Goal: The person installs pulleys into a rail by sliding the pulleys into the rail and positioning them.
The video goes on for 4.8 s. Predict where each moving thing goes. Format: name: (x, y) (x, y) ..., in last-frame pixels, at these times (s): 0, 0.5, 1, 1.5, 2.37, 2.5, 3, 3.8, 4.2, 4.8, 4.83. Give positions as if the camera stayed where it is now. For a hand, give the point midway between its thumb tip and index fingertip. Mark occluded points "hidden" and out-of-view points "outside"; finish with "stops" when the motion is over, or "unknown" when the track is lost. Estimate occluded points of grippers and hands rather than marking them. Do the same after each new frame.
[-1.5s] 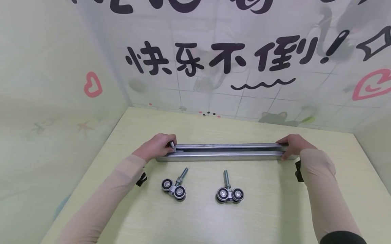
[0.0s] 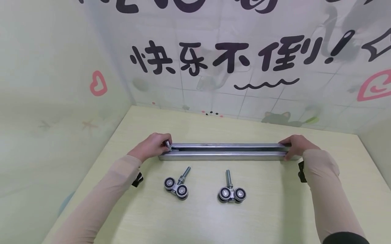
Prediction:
right hand: (275, 151) (276, 152) (275, 152) (275, 152) (276, 152) (276, 151) (240, 152) (221, 177) (223, 175) stops

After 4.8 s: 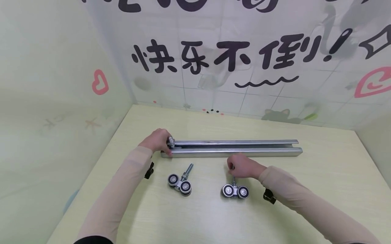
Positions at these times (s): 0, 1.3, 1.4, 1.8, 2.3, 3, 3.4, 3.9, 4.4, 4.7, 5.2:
metal pulley with threaded bolt: (235, 188) (234, 180) (234, 179) (234, 179) (234, 179) (233, 179) (233, 179) (236, 175) (245, 170) (250, 168) (259, 166)
right hand: (227, 172) (229, 174) (229, 175) (230, 175) (227, 180) (226, 179) (227, 178) (231, 173) (240, 168) (246, 166) (256, 163)

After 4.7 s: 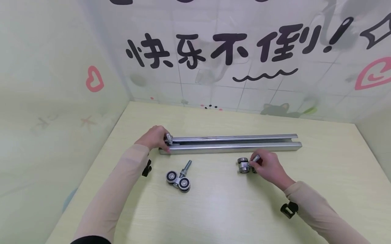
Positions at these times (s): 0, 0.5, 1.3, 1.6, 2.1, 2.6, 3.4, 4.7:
metal pulley with threaded bolt: (249, 164) (259, 162) (271, 159) (277, 159) (284, 158) (293, 158) (304, 157) (313, 147)
right hand: (245, 162) (255, 159) (268, 156) (274, 155) (282, 154) (290, 154) (303, 153) (312, 146)

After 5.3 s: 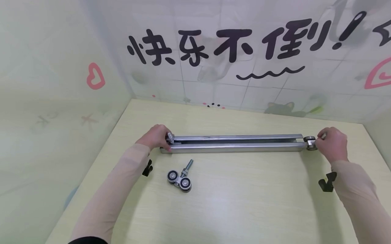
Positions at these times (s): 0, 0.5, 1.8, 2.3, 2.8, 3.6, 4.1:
metal pulley with threaded bolt: (315, 142) (311, 140) (304, 139) (304, 139) (304, 139) (300, 138) (297, 139)
right hand: (314, 140) (311, 138) (301, 136) (301, 137) (301, 136) (295, 136) (292, 137)

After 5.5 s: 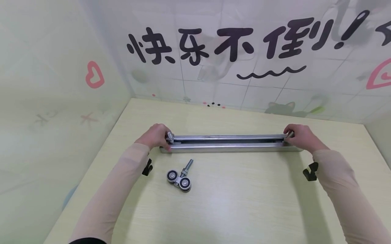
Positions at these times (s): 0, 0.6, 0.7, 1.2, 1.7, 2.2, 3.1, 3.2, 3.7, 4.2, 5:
left hand: (167, 144) (167, 144) (167, 144) (169, 145) (200, 118) (269, 124) (293, 136) (292, 136) (291, 134) (284, 133) (272, 135)
right hand: (280, 137) (282, 142) (281, 142) (281, 142) (282, 143) (282, 144) (285, 144) (285, 144) (284, 144) (282, 143) (282, 141)

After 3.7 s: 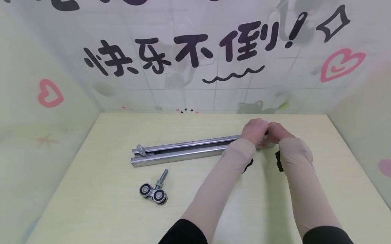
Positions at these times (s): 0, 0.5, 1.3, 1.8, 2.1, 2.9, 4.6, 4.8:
metal pulley with threaded bolt: hidden hidden hidden hidden hidden (227, 141) (212, 143) (212, 143)
left hand: (259, 132) (252, 131) (241, 135) (236, 136) (231, 136) (224, 137) (207, 139) (207, 139)

